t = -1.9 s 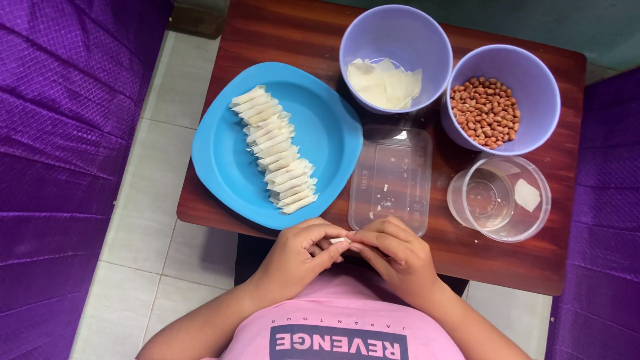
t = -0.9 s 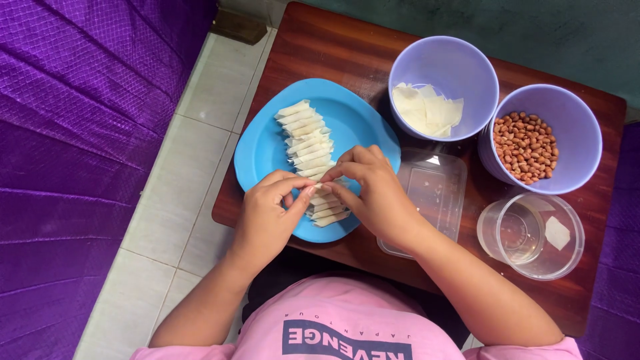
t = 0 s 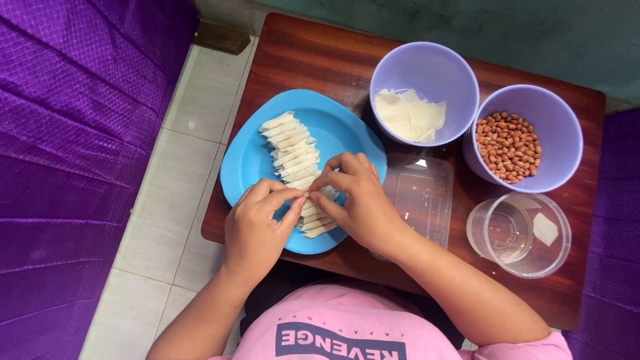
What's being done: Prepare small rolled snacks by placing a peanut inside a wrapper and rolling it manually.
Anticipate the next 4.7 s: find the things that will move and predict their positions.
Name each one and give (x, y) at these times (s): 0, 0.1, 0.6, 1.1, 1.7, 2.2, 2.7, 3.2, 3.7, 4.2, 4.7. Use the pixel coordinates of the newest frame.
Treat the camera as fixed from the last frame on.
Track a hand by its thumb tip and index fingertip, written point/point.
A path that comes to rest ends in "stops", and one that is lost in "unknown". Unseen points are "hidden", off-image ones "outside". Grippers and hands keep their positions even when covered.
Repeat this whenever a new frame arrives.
thin white square wrapper: hidden hidden hidden hidden (413, 105) (417, 105) (418, 103) (425, 100) (426, 102) (425, 103) (449, 175)
left hand: (300, 197)/(300, 195) (301, 198)/(300, 196) (414, 242)/(409, 233) (383, 98)/(383, 104) (400, 102)/(401, 97) (409, 113)/(410, 83) (401, 107)/(402, 107) (409, 92)/(407, 91) (396, 119)/(396, 107) (402, 102)/(402, 98) (463, 174)/(472, 146)
right hand: (313, 197)/(313, 193) (320, 199)/(319, 196) (432, 219)/(435, 209) (421, 122)/(419, 109) (432, 109)/(433, 103) (441, 110)/(427, 88) (438, 108)/(428, 81) (450, 104)/(440, 79) (450, 106)/(441, 89) (444, 112)/(440, 85) (465, 177)/(469, 172)

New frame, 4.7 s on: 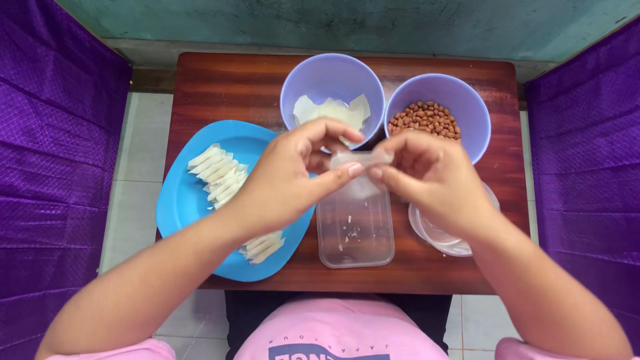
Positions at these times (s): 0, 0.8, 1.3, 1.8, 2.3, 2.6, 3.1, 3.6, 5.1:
thin white square wrapper: (358, 172) (347, 221) (353, 215) (350, 226) (355, 235) (366, 233) (366, 233) (366, 233) (347, 213)
left hand: (359, 169)/(363, 141) (353, 268)/(363, 246) (353, 261)/(348, 225) (348, 265)/(347, 253) (353, 275)/(348, 269) (392, 221)/(386, 221) (391, 118)/(392, 124) (405, 116)/(401, 128) (347, 245)/(343, 219)
right hand: (372, 170)/(376, 165) (358, 263)/(356, 244) (360, 258)/(365, 233) (361, 258)/(365, 239) (370, 266)/(371, 249) (445, 244)/(437, 225) (405, 143)/(399, 134) (409, 142)/(413, 135) (350, 237)/(349, 230)

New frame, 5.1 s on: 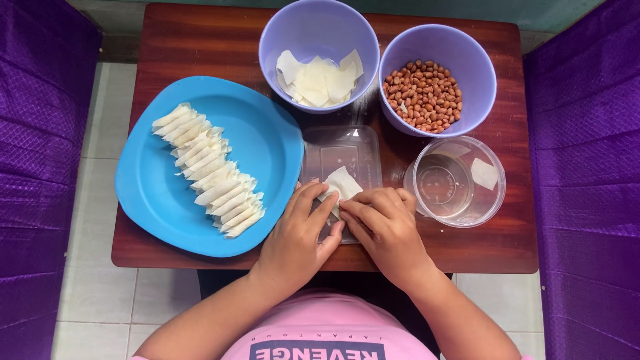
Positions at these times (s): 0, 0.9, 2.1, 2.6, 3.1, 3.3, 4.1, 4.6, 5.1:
left hand: (340, 222)/(337, 194) (337, 216)/(335, 208) (336, 215)/(335, 214) (333, 218)/(335, 212) (335, 215)/(334, 207) (337, 215)/(335, 201) (335, 220)/(337, 210) stops

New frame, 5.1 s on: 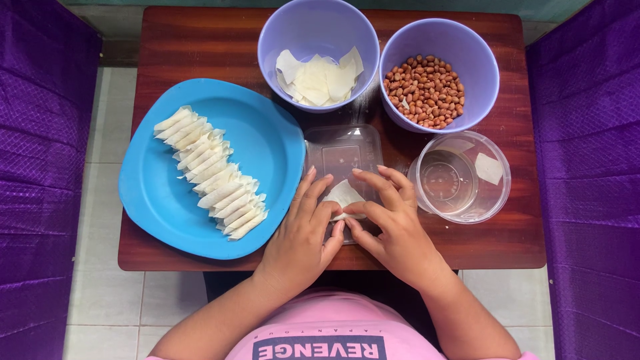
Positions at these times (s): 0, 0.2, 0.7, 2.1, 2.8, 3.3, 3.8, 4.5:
left hand: (341, 221)/(338, 214) (341, 221)/(338, 211) (340, 218)/(338, 208) (340, 216)/(337, 205) (339, 215)/(338, 194) (337, 215)/(337, 205) stops

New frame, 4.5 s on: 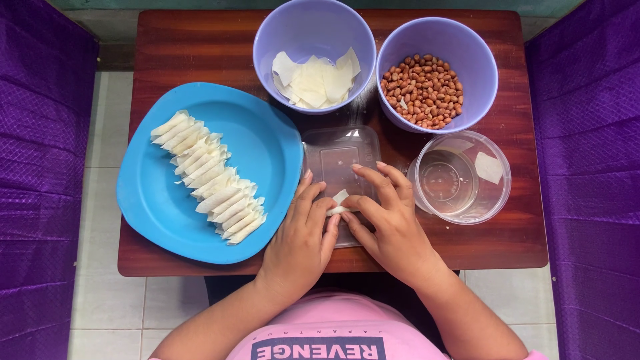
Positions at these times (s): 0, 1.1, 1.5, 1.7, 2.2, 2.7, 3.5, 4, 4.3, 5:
right hand: (346, 211)/(347, 207) (346, 210)/(345, 202) (427, 212)/(440, 203) (429, 213)/(447, 213) (423, 212)/(448, 215) (367, 218)/(348, 197) (365, 215)/(343, 200) (373, 221)/(363, 204) (431, 212)/(449, 201) (418, 226)/(429, 218)

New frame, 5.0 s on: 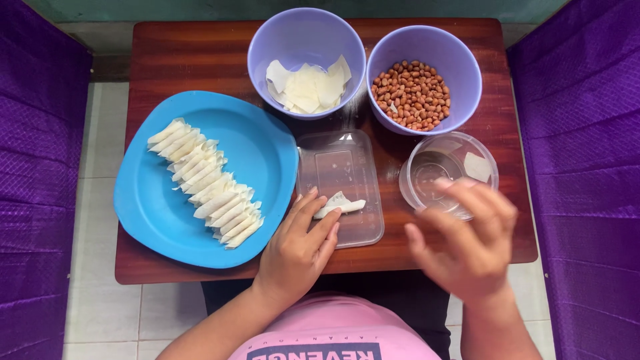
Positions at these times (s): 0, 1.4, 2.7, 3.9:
right hand: (410, 222)/(421, 214) (356, 210)/(344, 195) (341, 216)/(343, 210) (342, 216)/(344, 208)

